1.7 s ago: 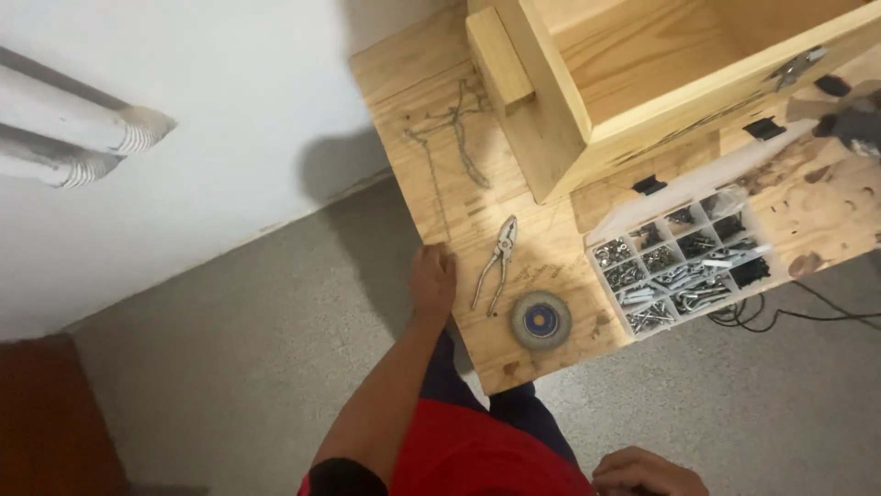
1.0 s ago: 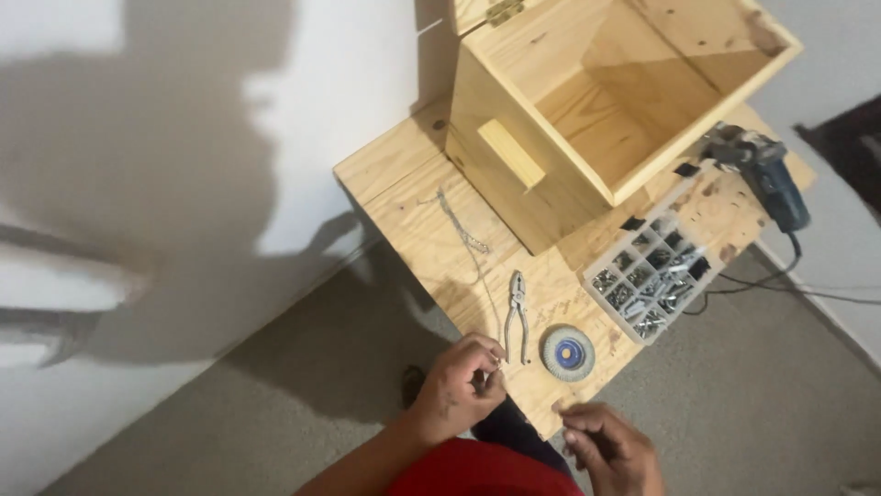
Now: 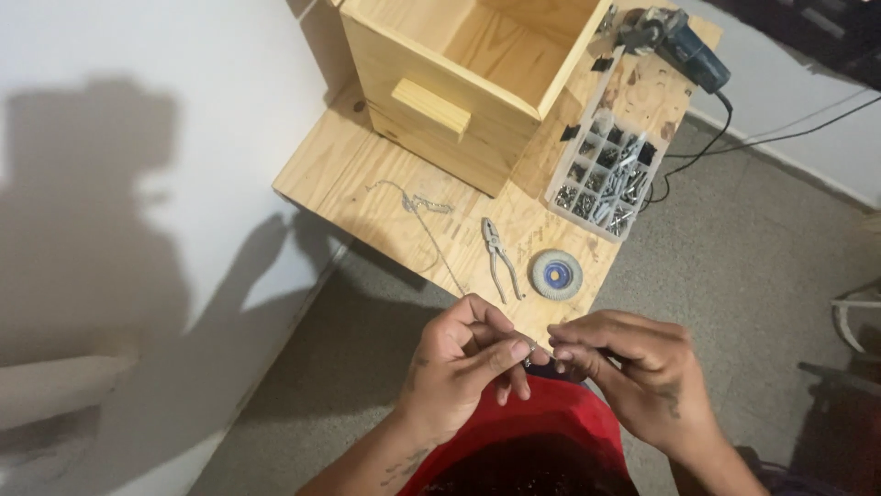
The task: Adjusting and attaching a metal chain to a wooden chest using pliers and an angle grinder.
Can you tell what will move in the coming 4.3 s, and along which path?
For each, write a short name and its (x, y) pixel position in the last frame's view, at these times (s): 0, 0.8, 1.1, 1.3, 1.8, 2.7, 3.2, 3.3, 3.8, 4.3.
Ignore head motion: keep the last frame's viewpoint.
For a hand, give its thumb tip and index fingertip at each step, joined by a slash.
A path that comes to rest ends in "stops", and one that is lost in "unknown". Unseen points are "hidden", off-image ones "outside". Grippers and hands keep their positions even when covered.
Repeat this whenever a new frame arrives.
thin metal chain: (429, 237) (427, 240) (425, 240) (430, 238) (430, 246) (453, 224) (496, 185) (490, 182) (474, 181) (417, 197)
left hand: (524, 347)/(509, 341) (531, 363)/(528, 348) (532, 360)/(527, 349) (533, 362)/(527, 344) (528, 364)/(526, 351) (533, 327)/(537, 326) (548, 284)/(550, 283) (544, 284)/(546, 282) (526, 279)/(532, 282) (469, 296)/(456, 292)
right hand: (555, 359)/(550, 334) (541, 353)/(535, 367) (542, 356)/(536, 367) (545, 354)/(538, 359) (538, 357)/(529, 362) (569, 294)/(565, 295) (536, 247)/(532, 246) (536, 256)/(528, 248) (514, 254)/(516, 253) (498, 285)/(503, 268)

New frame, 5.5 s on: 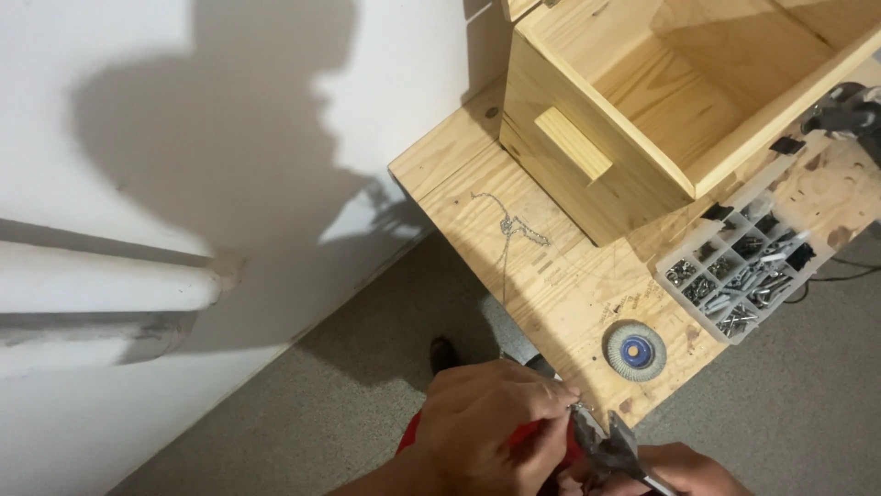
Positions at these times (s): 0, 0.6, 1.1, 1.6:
thin metal chain: (507, 251) (491, 257) stops
left hand: (567, 389)/(559, 407) (579, 410)/(578, 416) (580, 412)/(580, 414) (564, 411)/(572, 414)

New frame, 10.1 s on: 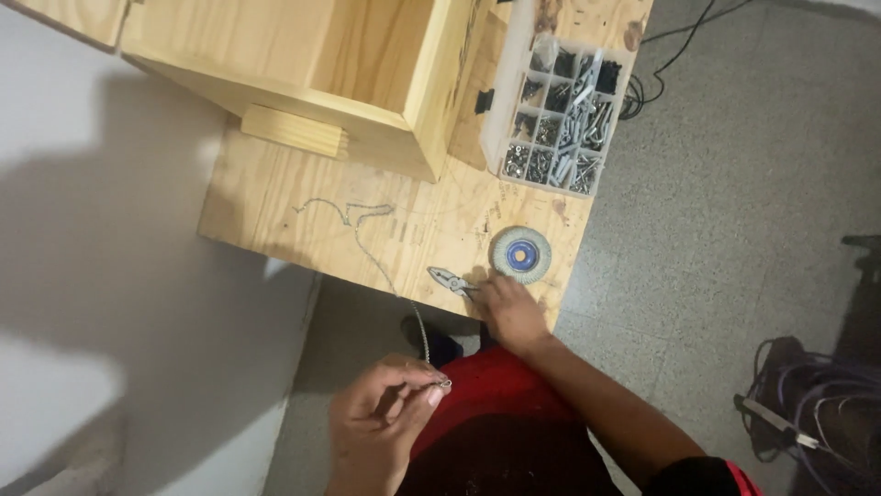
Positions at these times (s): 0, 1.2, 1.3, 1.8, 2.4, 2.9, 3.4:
thin metal chain: (366, 251) (379, 232) (378, 236) (372, 244) (327, 268) (302, 282) (293, 289)
left hand: (437, 392)/(433, 387) (467, 374)/(466, 373) (468, 376)/(470, 376) (456, 383)/(453, 377) (421, 389)/(412, 391) (410, 396)/(404, 421) (420, 419)/(414, 443)
right hand: (484, 305)/(477, 294) (523, 294)/(523, 259) (526, 297)/(525, 261) (498, 251)/(497, 246) (463, 294)/(463, 301) (448, 407)/(446, 402) (446, 411)/(443, 407)

